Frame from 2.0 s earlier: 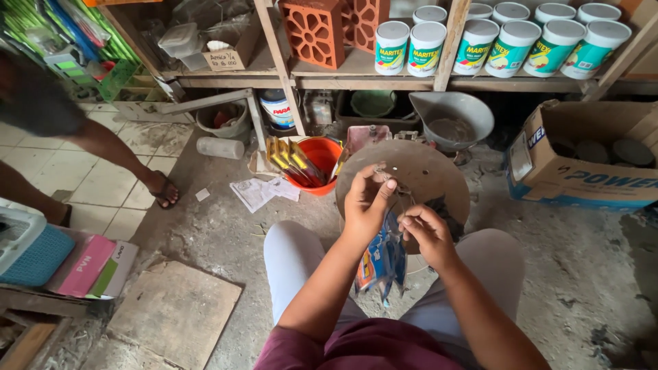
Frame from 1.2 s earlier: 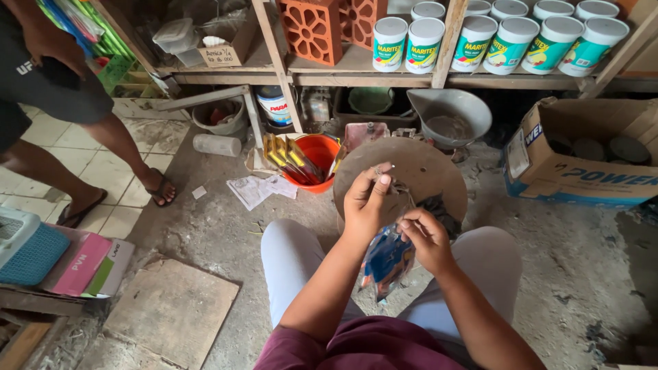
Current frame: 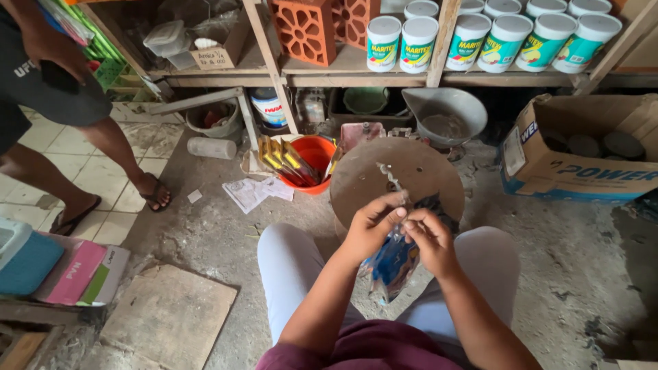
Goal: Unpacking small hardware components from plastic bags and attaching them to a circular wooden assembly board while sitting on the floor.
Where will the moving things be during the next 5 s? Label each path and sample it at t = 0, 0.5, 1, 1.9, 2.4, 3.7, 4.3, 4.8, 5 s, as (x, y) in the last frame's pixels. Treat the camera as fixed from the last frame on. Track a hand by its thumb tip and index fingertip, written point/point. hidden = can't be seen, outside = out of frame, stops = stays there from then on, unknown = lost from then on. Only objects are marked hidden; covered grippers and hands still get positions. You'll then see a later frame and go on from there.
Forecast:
left hand: (407, 213)/(406, 195) (399, 210)/(403, 212) (397, 210)/(399, 204) (391, 202)/(392, 197) (390, 201)/(391, 190) (387, 200)/(392, 187) (388, 204)/(396, 196) (399, 211)/(403, 206) (401, 211)/(407, 209)

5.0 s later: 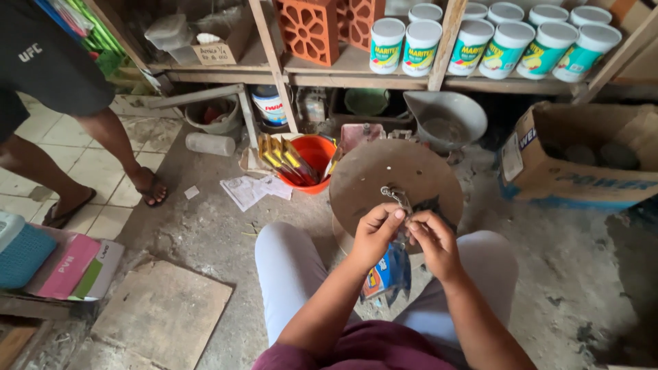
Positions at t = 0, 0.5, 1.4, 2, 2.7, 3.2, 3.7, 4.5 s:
bundle of blue plastic hardware packets on a wire loop: (386, 273) (392, 285) (384, 283) (390, 291) (387, 290) (388, 293) (389, 295) (385, 290)
left hand: (401, 214)/(407, 212) (407, 224)/(413, 228) (405, 224)/(411, 226) (407, 225)/(413, 229) (407, 230)/(414, 244) (407, 227)/(410, 245) (409, 238)/(415, 254) (411, 227)/(415, 244)
right hand: (413, 226)/(407, 227) (410, 208)/(401, 203) (399, 210)/(397, 193) (402, 211)/(395, 194) (399, 213)/(404, 208) (400, 208)/(400, 204) (410, 212)/(407, 207) (425, 194)/(408, 197)

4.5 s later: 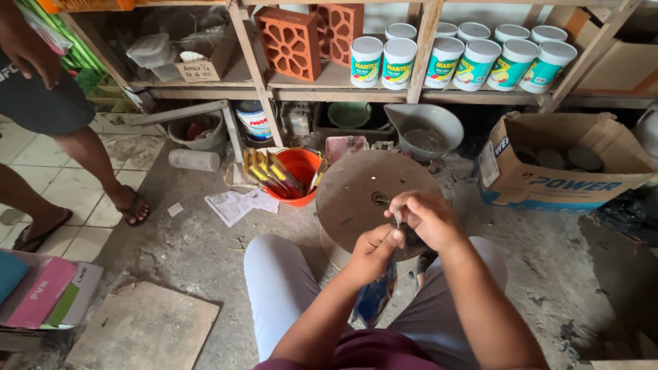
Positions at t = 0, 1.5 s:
left hand: (398, 230)/(403, 246) (397, 247)/(401, 265)
right hand: (410, 198)/(395, 201) (413, 217)/(402, 221)

